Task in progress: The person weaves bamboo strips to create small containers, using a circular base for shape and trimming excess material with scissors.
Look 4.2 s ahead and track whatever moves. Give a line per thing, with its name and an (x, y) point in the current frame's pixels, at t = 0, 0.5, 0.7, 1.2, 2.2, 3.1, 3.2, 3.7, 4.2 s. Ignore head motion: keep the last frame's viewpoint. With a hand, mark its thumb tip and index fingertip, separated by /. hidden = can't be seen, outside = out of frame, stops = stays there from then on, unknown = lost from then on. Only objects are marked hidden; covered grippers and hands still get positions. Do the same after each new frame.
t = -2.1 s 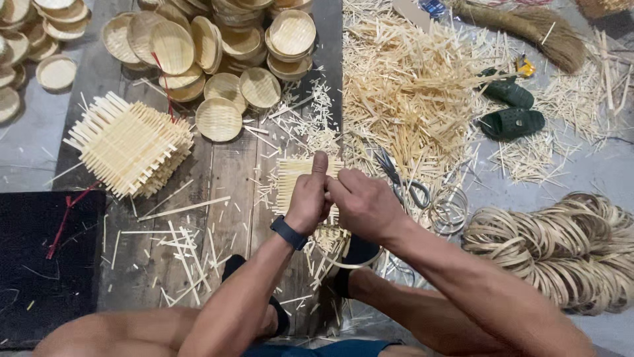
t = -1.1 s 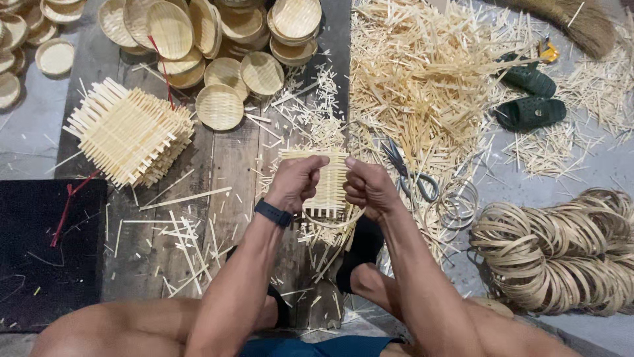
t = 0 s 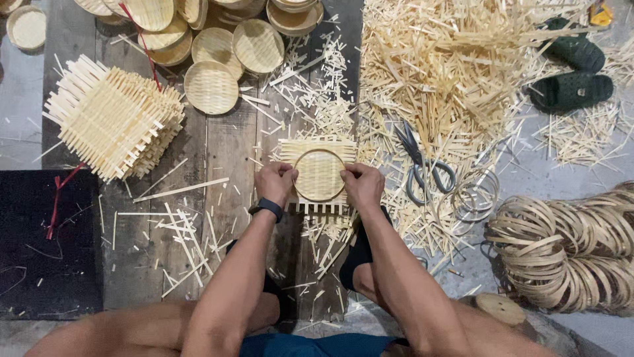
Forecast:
thin bamboo rim hoop: (319, 176) (317, 181) (318, 181) (319, 182) (321, 182) (320, 189) stops
woven bamboo mat: (319, 175) (319, 175) (319, 175) (319, 175) (319, 175) (320, 187) stops
left hand: (297, 166)/(291, 163) (296, 172)/(291, 165) (296, 174)/(292, 168) (299, 172)/(292, 168) (303, 168)/(302, 160) (324, 155)/(320, 156) (324, 154)/(320, 154) (317, 155)/(305, 155) (312, 154)/(305, 158)
right hand: (344, 171)/(349, 166) (343, 176)/(346, 173) (343, 176)/(345, 173) (342, 176)/(348, 173) (340, 181)/(336, 195) (337, 166)/(344, 175) stops

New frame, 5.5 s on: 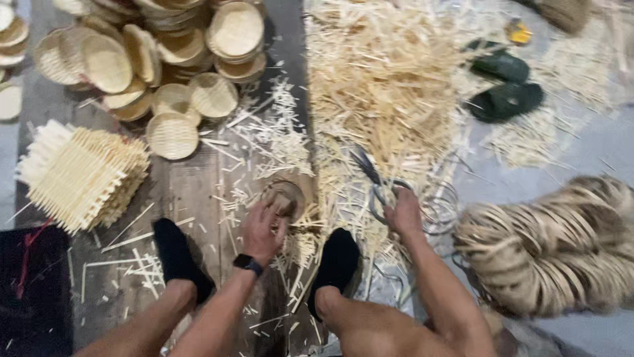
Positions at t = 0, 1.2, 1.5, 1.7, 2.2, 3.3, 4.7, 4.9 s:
large metal scissors: (381, 185) (334, 200) (334, 197) (340, 199) (330, 195) (339, 198) (330, 198) (328, 200)
left hand: (282, 219)/(277, 203) (290, 206)/(276, 183) (289, 208)/(283, 185) (287, 210)/(288, 186) (294, 206)/(285, 186) (292, 217)/(297, 201) (296, 221)/(299, 217) (287, 221)/(294, 218)
right hand: (382, 205)/(394, 185) (336, 215)/(358, 212) (346, 206)/(360, 199) (346, 210)/(362, 202) (342, 207)/(357, 196) (354, 205)/(361, 194) (349, 207)/(358, 195) (347, 209)/(354, 201)

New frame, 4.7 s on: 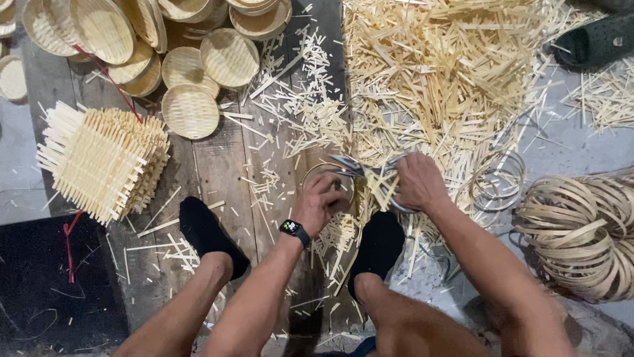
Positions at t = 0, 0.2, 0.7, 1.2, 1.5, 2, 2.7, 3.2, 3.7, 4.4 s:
thin bamboo rim hoop: (328, 188) (327, 190) (326, 193) (324, 196) (333, 205) (340, 209) (332, 201) (328, 199) (340, 196) (228, 42)
woven bamboo mat: (328, 188) (327, 190) (326, 193) (324, 196) (333, 205) (340, 209) (332, 201) (328, 199) (345, 198) (228, 42)
round wooden mold with block handle: (330, 188) (329, 190) (329, 193) (324, 196) (334, 205) (340, 211) (331, 199) (328, 198) (341, 188) (351, 199)
large metal scissors: (376, 176) (373, 176) (369, 178) (428, 148) stops
left hand: (340, 204)/(342, 199) (329, 203)/(337, 201) (331, 207)/(335, 207) (308, 173)/(310, 167) (330, 181)/(331, 183) (333, 184)/(330, 182) (314, 197)/(313, 194) (316, 207)/(320, 203) (331, 179)/(333, 176) (162, 42)/(194, 42)
right hand: (398, 184)/(408, 170) (394, 185)/(403, 176) (387, 186)/(398, 175) (420, 171)/(440, 153) (353, 198)/(356, 189) (355, 197)/(357, 195) (350, 200)/(351, 206) (347, 206)/(347, 214) (338, 205)/(346, 197) (361, 201)/(360, 211)

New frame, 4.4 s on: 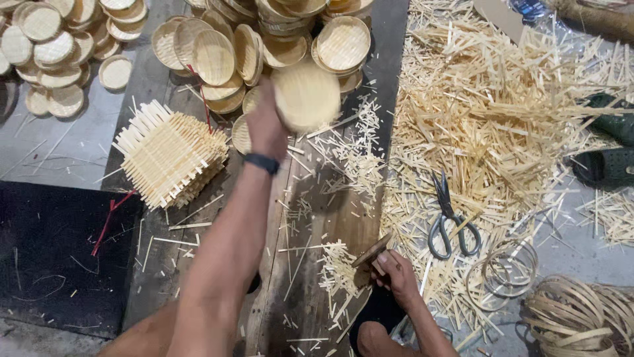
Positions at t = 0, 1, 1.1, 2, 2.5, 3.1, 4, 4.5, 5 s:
thin bamboo rim hoop: (306, 97) (339, 48) stops
woven bamboo mat: (306, 97) (339, 48) stops
round wooden mold with block handle: (371, 252) (343, 231) (344, 231) (342, 230) hidden hidden hidden hidden hidden
woven bamboo mat: (170, 152) (170, 152) (167, 145) (208, 165) (323, 216) (336, 236) (333, 243) stops
thin bamboo rim hoop: hidden hidden hidden hidden hidden hidden (500, 286) (415, 260) (368, 333)
left hand: (262, 86)/(282, 92) (200, 171)/(173, 145) (189, 173)/(175, 163) (192, 183)/(187, 186) (290, 215)/(287, 211) (313, 234)/(304, 224) (275, 223)/(258, 211) (396, 258)/(403, 249) (351, 214)/(347, 266)
right hand: (381, 256)/(377, 266) (365, 247)/(360, 248) (365, 247)/(360, 253) (363, 247)/(359, 252) (378, 240)/(368, 237) (360, 243)/(366, 244) (481, 294)/(485, 293) (431, 281)/(458, 258) (363, 277)/(363, 278)

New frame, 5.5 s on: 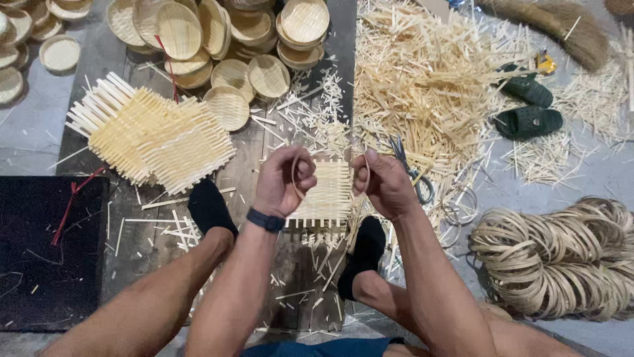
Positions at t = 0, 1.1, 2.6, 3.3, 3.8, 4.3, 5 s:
thin bamboo rim hoop: (332, 177) (317, 197) (318, 197) (321, 198) (319, 200) (317, 197) (312, 195)
left hand: (294, 144)/(301, 153) (295, 192)/(291, 190) (300, 187)/(296, 183) (321, 171)/(318, 173) (314, 170)/(312, 172) (309, 182)/(307, 177) (318, 211)/(313, 189)
right hand: (373, 149)/(355, 164) (341, 189)/(343, 186) (338, 186)/(345, 183) (335, 193)/(337, 201) (342, 182)/(343, 194) (483, 150)/(491, 154) (403, 204)/(410, 189)

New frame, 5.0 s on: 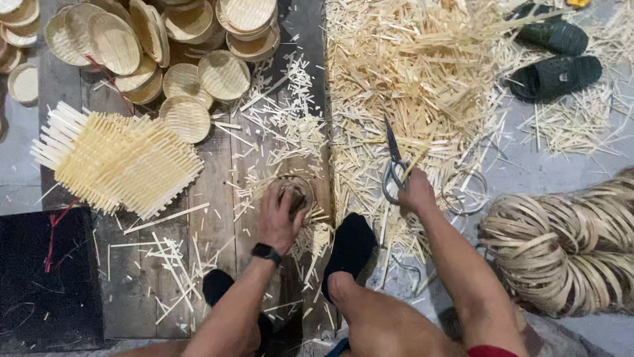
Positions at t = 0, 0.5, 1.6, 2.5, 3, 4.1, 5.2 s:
round wooden mold with block handle: (292, 195) (305, 186) (304, 187) (310, 190) (301, 188) (308, 194) (314, 213)
large metal scissors: (398, 165) (390, 195) (357, 184) (349, 189) (350, 185) (343, 187) (401, 168)
woven bamboo mat: (294, 193) (303, 179) (303, 179) (308, 186) (301, 183) (307, 192) (313, 211)
thin bamboo rim hoop: (292, 196) (303, 186) (301, 187) (308, 189) (300, 187) (307, 193) (313, 211)
left hand: (302, 212)/(291, 190) (302, 203)/(320, 181) (307, 196)/(310, 181) (296, 195)/(309, 181) (304, 196)/(313, 184) (306, 207)/(314, 183) (305, 187)/(305, 184)
right hand: (400, 192)/(408, 174) (375, 210)/(387, 216) (361, 195)/(382, 182) (359, 195)/(372, 180) (363, 194)/(371, 189) (359, 199)/(373, 183) (327, 199)/(329, 201)

